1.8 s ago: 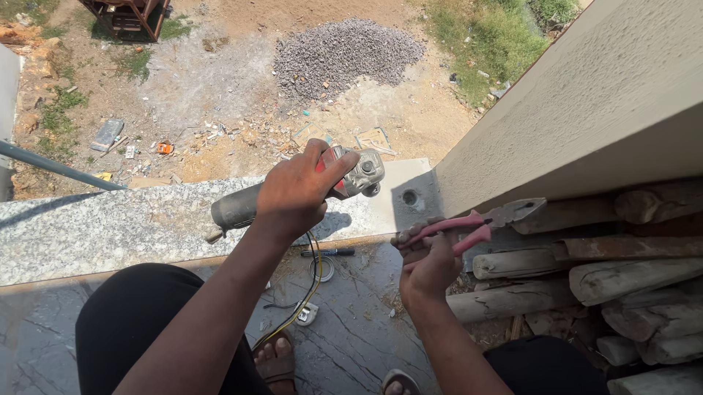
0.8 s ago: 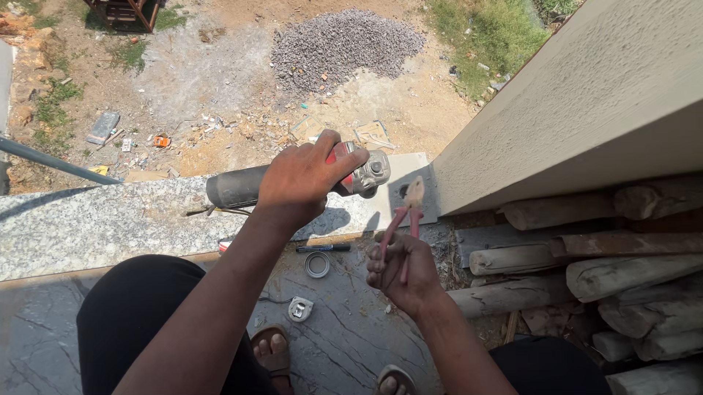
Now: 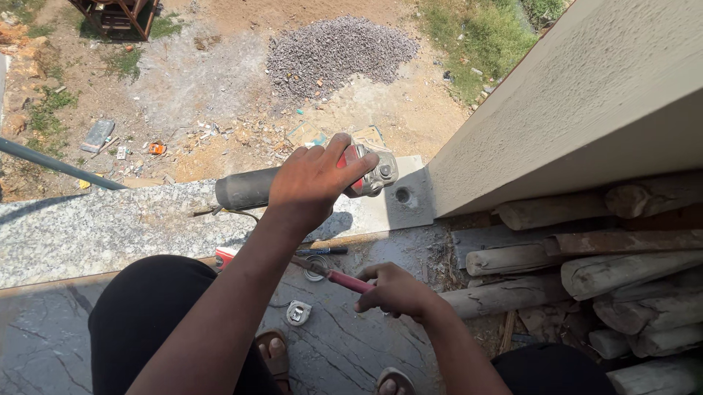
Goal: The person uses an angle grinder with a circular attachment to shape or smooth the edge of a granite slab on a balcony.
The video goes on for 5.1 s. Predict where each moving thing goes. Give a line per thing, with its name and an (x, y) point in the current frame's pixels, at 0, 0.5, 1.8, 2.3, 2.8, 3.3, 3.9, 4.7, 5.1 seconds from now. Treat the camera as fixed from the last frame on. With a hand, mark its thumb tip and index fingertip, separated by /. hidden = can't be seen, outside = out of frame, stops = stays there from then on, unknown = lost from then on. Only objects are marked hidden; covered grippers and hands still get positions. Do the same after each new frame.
red and black angle grinder with core bit: (308, 182) (317, 186) (317, 179) (302, 180) (312, 185) (312, 186) (312, 184) (304, 188) (334, 213)
pink-handled pliers: (338, 278) (382, 244) (406, 219) (453, 219) (441, 224) (437, 225) (452, 227) (499, 212) (433, 280)
left hand: (349, 175)/(375, 160) (349, 178)/(380, 157) (344, 176)/(372, 142) (325, 194)/(296, 106) (334, 199)/(306, 108) (335, 203)/(312, 112) (336, 203)/(317, 116) (322, 193)/(297, 118) (351, 195)/(354, 166)
right hand: (360, 295)/(360, 278) (379, 274)/(385, 259) (400, 260)/(404, 237) (444, 278)/(437, 228) (435, 290)/(426, 220) (433, 294)/(421, 225) (444, 282)/(432, 234) (475, 256)/(495, 226) (431, 298)/(445, 287)

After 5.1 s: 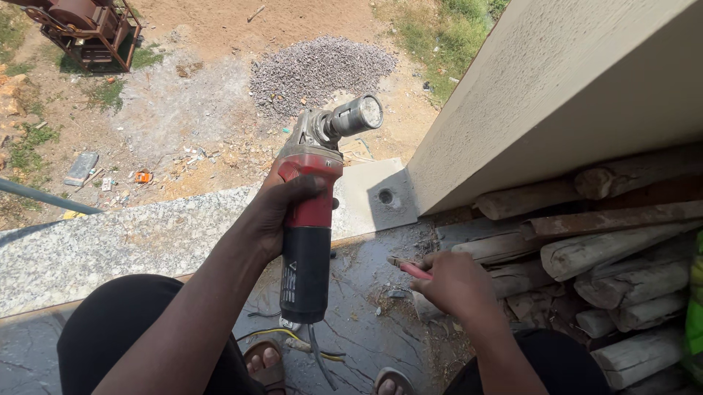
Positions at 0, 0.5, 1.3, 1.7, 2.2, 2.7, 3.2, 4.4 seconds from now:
red and black angle grinder with core bit: (309, 208) (333, 221) (328, 221) (338, 231) (334, 235) (313, 241) (313, 249) (292, 211)
pink-handled pliers: (415, 271) (370, 262) (434, 209) (543, 178) (499, 175) (476, 187) (503, 204) (477, 197)
left hand: (322, 188)/(326, 163) (353, 198)/(340, 167) (346, 200)/(339, 173) (354, 212)/(347, 184) (350, 219)/(344, 191) (351, 220)/(345, 185) (337, 224)/(327, 187) (335, 195)/(353, 179)
right hand: (414, 288)/(428, 277) (357, 280)/(368, 268) (441, 182)/(442, 182) (635, 165)/(581, 155) (630, 164)/(570, 165) (575, 149)/(558, 149) (578, 147)/(553, 155) (457, 194)/(480, 179)

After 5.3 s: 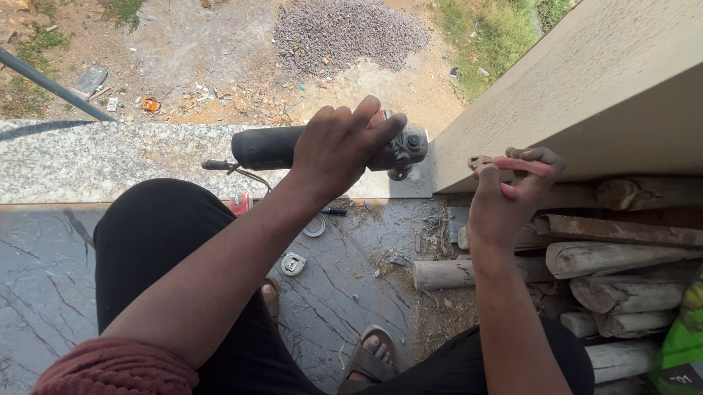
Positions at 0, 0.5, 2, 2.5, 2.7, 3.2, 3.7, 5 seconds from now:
red and black angle grinder with core bit: (330, 148) (348, 136) (364, 172) (334, 130) (320, 141) (325, 159) (315, 142) (328, 162)
pink-handled pliers: (507, 171) (524, 175) (576, 168) (460, 185) (558, 164) (477, 190) (514, 178) (427, 249)
left hand: (374, 138)/(396, 120) (369, 155)/(363, 88) (386, 173)/(389, 119) (376, 138)/(391, 97) (364, 142)/(384, 106) (367, 157)/(391, 143) (367, 149)/(390, 130) (365, 161)/(378, 112)
right hand: (492, 166)/(519, 155) (517, 168)/(547, 153) (607, 179)/(658, 156) (486, 178)/(506, 155) (540, 169)/(578, 167) (497, 171)/(518, 156) (532, 179)/(558, 163) (420, 223)/(414, 222)

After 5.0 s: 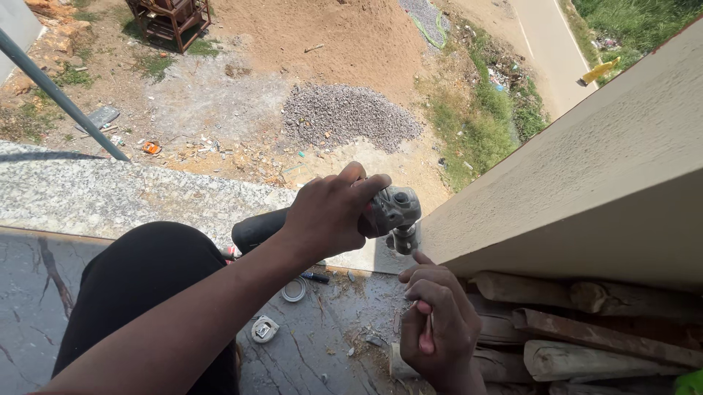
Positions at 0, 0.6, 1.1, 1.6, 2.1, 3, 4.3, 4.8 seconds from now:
red and black angle grinder with core bit: (335, 222) (327, 217) (333, 219) (348, 225) (327, 170) (396, 234) (393, 254) (375, 235)
pink-handled pliers: (424, 324) (366, 366) (468, 273) (457, 301) (547, 308) (521, 294) (504, 276) (389, 267)
left hand: (370, 226)/(388, 184) (364, 224)/(394, 188) (366, 227)/(390, 189) (386, 243)/(402, 195) (357, 167)/(373, 126) (404, 245)/(421, 190) (397, 260)/(423, 201) (406, 224)/(387, 182)
right hand: (418, 296)/(414, 295) (393, 315)/(393, 308) (481, 282)/(491, 279) (477, 289)/(493, 280) (550, 296)/(566, 290) (556, 278)/(579, 268) (541, 264)/(561, 247) (399, 284)/(399, 268)

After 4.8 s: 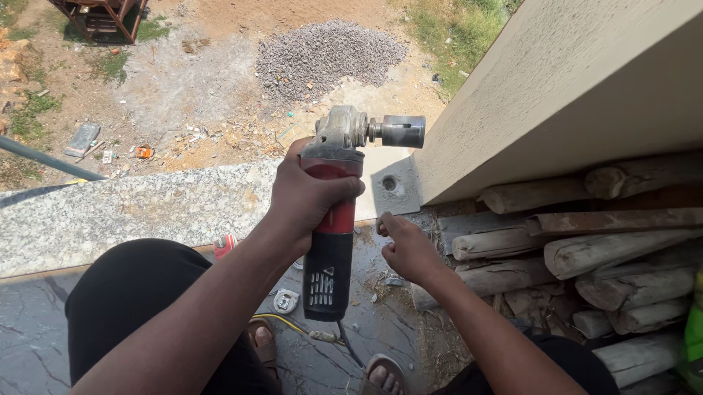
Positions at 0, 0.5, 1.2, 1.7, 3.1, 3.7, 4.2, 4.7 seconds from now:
red and black angle grinder with core bit: (334, 208) (328, 209) (377, 196) (406, 194) (395, 206) stops
pink-handled pliers: (383, 227) (388, 284) stops
left hand: (361, 189)/(335, 147) (352, 189)/(319, 148) (372, 190)/(337, 151) (405, 274)/(381, 245) (421, 238)/(393, 218) (419, 236)/(395, 221) (417, 233)/(394, 222) (412, 229)/(391, 222)
right hand: (389, 245)/(385, 229) (380, 310)/(364, 291) (371, 203)/(375, 184) (404, 185)/(404, 176) (373, 193)/(408, 169) (376, 193)/(409, 170) (373, 197)/(407, 170) (376, 198)/(414, 169)

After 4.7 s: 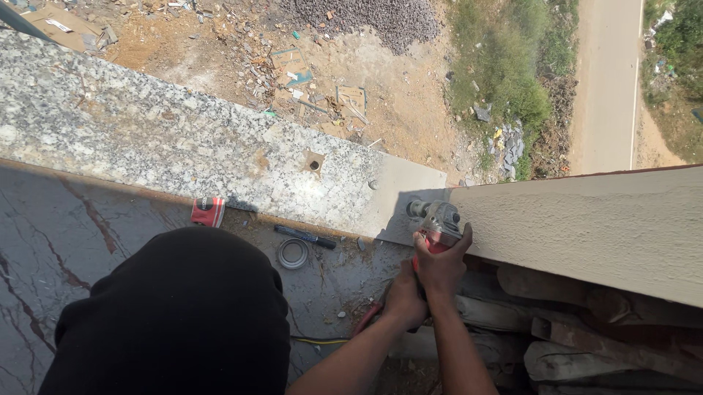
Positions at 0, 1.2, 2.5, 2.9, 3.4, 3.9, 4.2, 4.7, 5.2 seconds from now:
right hand: (415, 236)/(470, 225) (420, 231)/(472, 216) (408, 226)/(452, 204) (407, 228)/(451, 207) (414, 232)/(459, 212) (411, 228)/(453, 206) stops

